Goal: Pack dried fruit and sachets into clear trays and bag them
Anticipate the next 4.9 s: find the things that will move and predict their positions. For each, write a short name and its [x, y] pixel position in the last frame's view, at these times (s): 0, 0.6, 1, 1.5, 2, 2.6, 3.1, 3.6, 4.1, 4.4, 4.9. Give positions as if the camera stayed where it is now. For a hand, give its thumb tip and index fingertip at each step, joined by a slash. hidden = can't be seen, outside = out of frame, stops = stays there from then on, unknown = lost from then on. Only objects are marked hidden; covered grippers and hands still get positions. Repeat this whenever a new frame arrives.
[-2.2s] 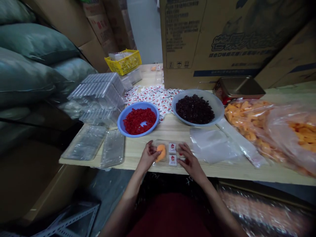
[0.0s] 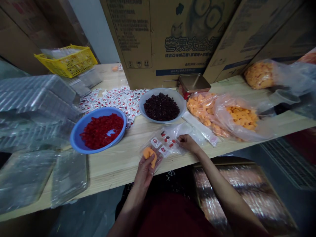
clear tray filled with fruit and sachets: [159, 148] [166, 155] [167, 155] [170, 155] [170, 154] [172, 150] [170, 149] [168, 148] [169, 154] [172, 154] [172, 152]
left hand: [155, 156]/[152, 148] [165, 162]/[162, 156] [168, 160]/[166, 156] [169, 163]/[167, 157] [168, 158]/[166, 153] [167, 154]/[164, 149] [167, 153]/[165, 150] [168, 153]/[166, 149] [170, 158]/[168, 153] [169, 159]/[168, 157] [170, 157]/[168, 154]
right hand: [177, 143]/[180, 145] [179, 140]/[180, 141] [179, 141]/[179, 142] [183, 140]/[183, 139] [184, 146]/[183, 144] [193, 150]/[192, 149] [185, 152]/[183, 150] [177, 135]/[175, 135] [173, 147]/[173, 148] [184, 156]/[185, 156] [186, 154]/[187, 158]

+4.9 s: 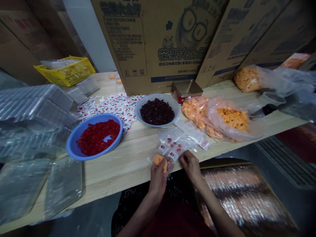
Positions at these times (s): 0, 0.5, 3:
clear tray filled with fruit and sachets: [168, 155] [174, 148] [233, 229]
clear plastic bag: [173, 143] [175, 146] [233, 229]
left hand: [166, 159]/[164, 157] [163, 151]/[168, 150] [228, 219]/[229, 222]
right hand: [181, 157]/[183, 161] [177, 168]/[177, 173] unknown

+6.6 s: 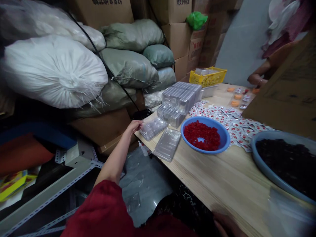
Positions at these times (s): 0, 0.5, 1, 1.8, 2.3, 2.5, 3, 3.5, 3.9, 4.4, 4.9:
clear compartment tray: [153, 127] [153, 127] [153, 127] [155, 127] [154, 124] [155, 124] [198, 150] [241, 187] [238, 188] [235, 186] [235, 186]
left hand: [143, 119]/[142, 119] [153, 129]/[152, 124] [157, 131]/[156, 132] [156, 131]/[156, 132] [155, 129]/[155, 131] [152, 123]/[152, 125] [179, 156]/[177, 155] [222, 169]/[226, 169] [225, 167]/[233, 164] [202, 144]/[200, 143] [204, 133]/[203, 133]

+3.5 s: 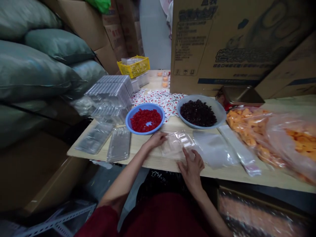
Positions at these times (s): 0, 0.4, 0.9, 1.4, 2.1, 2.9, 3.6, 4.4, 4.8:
left hand: [167, 139]/[169, 137] [166, 137]/[169, 132] [149, 129]/[148, 128] [147, 119]/[147, 119] [185, 142]/[186, 143] [151, 127]/[151, 127] [150, 115]/[150, 114] [160, 124]/[162, 122] [154, 126]/[155, 124]
right hand: [182, 161]/[185, 150] [174, 157]/[171, 150] [199, 139]/[197, 134] [196, 114]/[196, 114] [188, 141]/[187, 143] [205, 131]/[203, 131] [198, 114]/[196, 112] [194, 146]/[190, 145] [194, 152]/[190, 151]

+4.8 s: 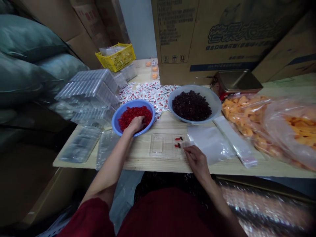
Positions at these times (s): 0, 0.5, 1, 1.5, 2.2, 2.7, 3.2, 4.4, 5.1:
red dried fruit piece: hidden hidden hidden [162, 128] [179, 149] stops
white sachet with red print: hidden hidden hidden hidden hidden hidden hidden [168, 125] [168, 138]
left hand: [144, 125]/[145, 123] [146, 121]/[146, 119] [146, 121]/[145, 120] [160, 131]/[162, 130] [177, 152]/[179, 152] [150, 147]/[150, 143] [168, 118]/[163, 110] [168, 127]/[167, 129] [169, 144]/[169, 145]
right hand: [187, 151]/[183, 151] [190, 159]/[186, 158] [188, 159]/[184, 157] [189, 158]/[187, 151] [187, 155]/[183, 152] [257, 103]/[255, 101] [189, 137]/[185, 135] [183, 129]/[180, 128] [173, 149]/[168, 149]

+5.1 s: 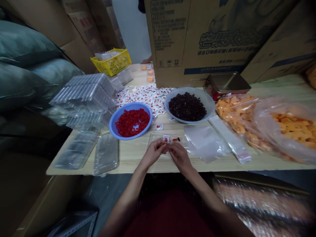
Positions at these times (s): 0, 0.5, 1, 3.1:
white sachet with red print: [166, 149] [170, 167] [164, 153] [164, 148]
left hand: [168, 145]/[168, 146] [173, 170]/[172, 167] [164, 157]/[165, 150] [158, 137]/[156, 132]
right hand: [171, 149]/[167, 150] [186, 161]/[182, 156] [182, 163]/[178, 159] [271, 137]/[269, 133]

